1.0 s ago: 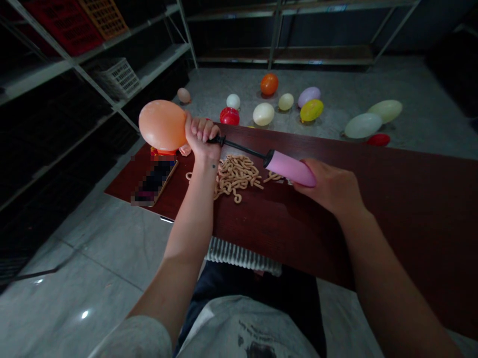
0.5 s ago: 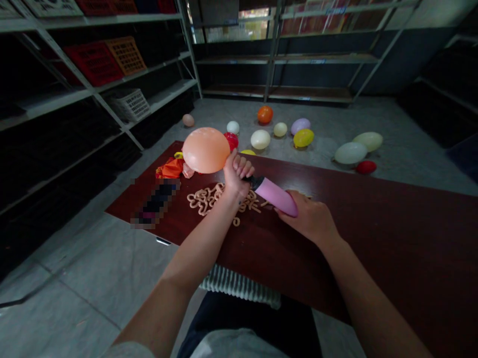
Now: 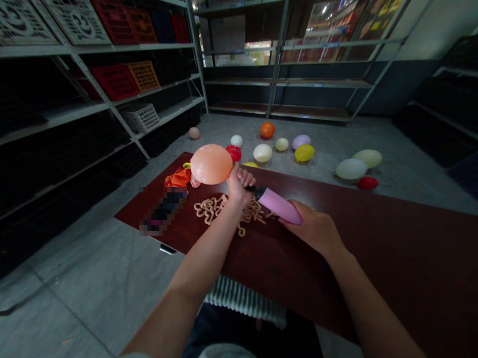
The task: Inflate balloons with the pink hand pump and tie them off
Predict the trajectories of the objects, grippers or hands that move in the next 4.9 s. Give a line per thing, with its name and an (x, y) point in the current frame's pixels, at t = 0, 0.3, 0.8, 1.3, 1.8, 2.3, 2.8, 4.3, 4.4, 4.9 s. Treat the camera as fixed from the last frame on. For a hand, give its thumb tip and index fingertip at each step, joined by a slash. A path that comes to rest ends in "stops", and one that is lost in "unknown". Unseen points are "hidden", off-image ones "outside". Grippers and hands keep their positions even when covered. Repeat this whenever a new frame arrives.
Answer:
peach balloon: (211, 164) (198, 165) (180, 164) (192, 181) (194, 164) (205, 163) (177, 165) (190, 165) (186, 165) (185, 169)
pink hand pump: (273, 202) (277, 201) (292, 199) (293, 200) (281, 202) (272, 200) (288, 197) (281, 202) (284, 201) (290, 201)
left hand: (239, 162)/(238, 179) (226, 159)/(227, 175) (208, 155)/(211, 171) (202, 156)/(215, 177) (217, 155)/(223, 174) (232, 159)/(234, 177) (204, 153)/(210, 171) (221, 159)/(222, 176) (217, 157)/(219, 175) (212, 157)/(215, 175)
right hand: (282, 218)/(287, 202) (288, 216)/(291, 200) (309, 213)/(313, 194) (307, 215)/(313, 198) (292, 217)/(297, 201) (281, 217)/(286, 200) (301, 212)/(306, 194) (293, 217)/(297, 197) (297, 216)/(301, 196) (302, 215)/(307, 197)

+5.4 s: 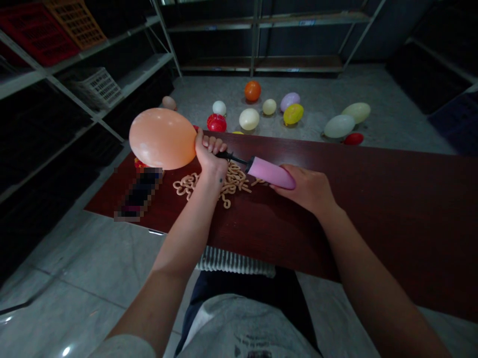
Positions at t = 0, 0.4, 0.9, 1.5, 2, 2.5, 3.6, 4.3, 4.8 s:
peach balloon: (163, 138) (172, 134) (160, 137) (146, 148) (140, 143) (170, 133) (152, 138) (143, 148) (156, 137)
pink hand pump: (264, 171) (259, 171) (257, 166) (272, 163) (267, 168) (259, 172) (259, 165) (269, 164) (262, 171)
left hand: (199, 125)/(206, 147) (211, 124)/(216, 151) (202, 128)/(205, 148) (180, 129)/(188, 145) (180, 125)/(186, 146) (213, 130)/(215, 150) (195, 128)/(197, 146) (179, 128)/(186, 148) (197, 123)/(204, 147)
right hand: (273, 185)/(278, 167) (266, 186)/(273, 169) (268, 180)/(275, 162) (288, 174)/(295, 155) (280, 181)/(288, 164) (266, 187)/(277, 170) (272, 180)/(278, 158) (285, 176)/(290, 156) (272, 185)/(279, 166)

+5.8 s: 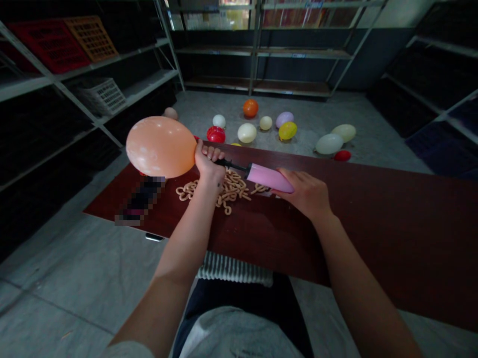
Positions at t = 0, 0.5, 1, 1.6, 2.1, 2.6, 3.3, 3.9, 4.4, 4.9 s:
peach balloon: (161, 147) (149, 151) (154, 149) (176, 144) (160, 145) (152, 149) (172, 145) (172, 143) (159, 142) (148, 149)
pink hand pump: (262, 176) (274, 172) (266, 178) (262, 179) (263, 176) (268, 174) (262, 178) (261, 178) (264, 175) (267, 174)
left hand: (203, 139)/(205, 154) (190, 139)/(192, 154) (196, 138)/(199, 156) (218, 142)/(218, 160) (203, 138)/(207, 155) (185, 137)/(195, 152) (202, 136)/(214, 156) (205, 136)/(220, 156) (192, 135)/(209, 150) (183, 140)/(195, 151)
right hand: (274, 189)/(278, 170) (289, 185)/(292, 166) (275, 193)/(280, 176) (270, 194)/(276, 175) (274, 190)/(280, 170) (279, 188)/(287, 168) (270, 193)/(278, 174) (269, 193)/(276, 172) (274, 189)/(281, 170) (278, 190)/(287, 170)

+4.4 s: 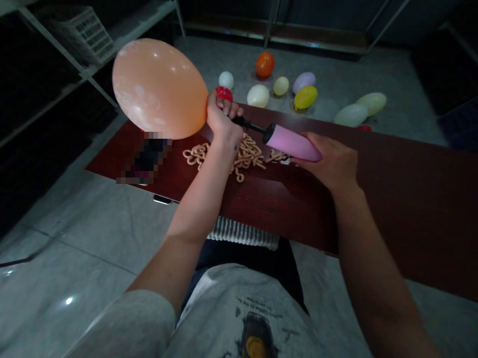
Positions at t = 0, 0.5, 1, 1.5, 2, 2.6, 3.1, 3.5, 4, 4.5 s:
peach balloon: (160, 88) (147, 96) (167, 83) (183, 80) (173, 89) (156, 92) (164, 90) (180, 83) (180, 84) (155, 92)
left hand: (200, 83)/(221, 105) (189, 89)/(205, 105) (210, 70)/(227, 106) (221, 79)/(238, 111) (216, 73)/(231, 109) (195, 80)/(214, 106) (204, 77)/(221, 109) (216, 85)/(235, 113) (219, 85)/(234, 113) (194, 81)/(210, 108)

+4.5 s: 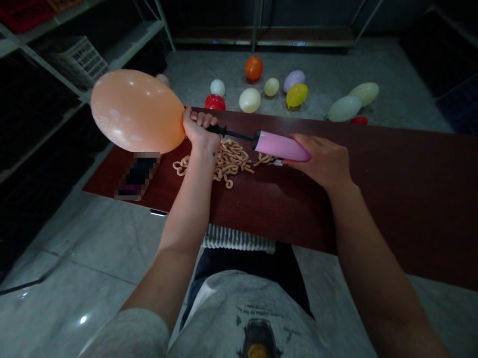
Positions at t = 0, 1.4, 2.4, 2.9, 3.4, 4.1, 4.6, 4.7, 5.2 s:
peach balloon: (138, 111) (161, 102) (151, 109) (146, 107) (150, 107) (158, 106) (155, 109) stops
left hand: (176, 96)/(194, 119) (203, 97)/(220, 123) (189, 96)/(209, 119) (187, 98)/(203, 121) (193, 103)/(211, 120) (208, 102)/(217, 124) (204, 104)/(209, 124) (202, 106)/(207, 124) (200, 103)/(208, 123)
right hand: (283, 160)/(291, 137) (276, 163)/(282, 143) stops

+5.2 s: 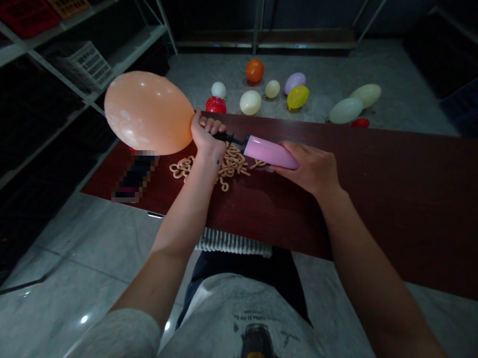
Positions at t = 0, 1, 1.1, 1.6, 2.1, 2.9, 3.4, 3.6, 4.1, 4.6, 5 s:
peach balloon: (149, 113) (158, 111) (155, 111) (147, 119) (141, 118) (151, 113) (134, 120) (128, 122) (116, 117) (139, 99) (150, 113)
pink hand pump: (263, 150) (262, 151) (262, 150) (265, 150) (269, 150) (262, 151) (275, 145) (282, 143) (280, 140) (267, 148) (262, 146)
left hand: (196, 107)/(203, 127) (205, 106)/(213, 129) (203, 107)/(212, 128) (196, 109)/(200, 127) (191, 107)/(197, 129) (204, 108)/(211, 128) (185, 108)/(191, 124) (179, 107)/(185, 123) (168, 102)/(186, 122) (200, 103)/(219, 125) (201, 108)/(211, 128)
right hand: (273, 166)/(281, 144) (270, 166)/(278, 146) (270, 167)/(277, 145) (276, 163)/(283, 142) (279, 163)/(287, 143) (270, 166)/(278, 145) (288, 158)/(300, 137) (297, 154)/(310, 134) (294, 153)/(306, 132) (276, 162)/(285, 144) (272, 161)/(280, 140)

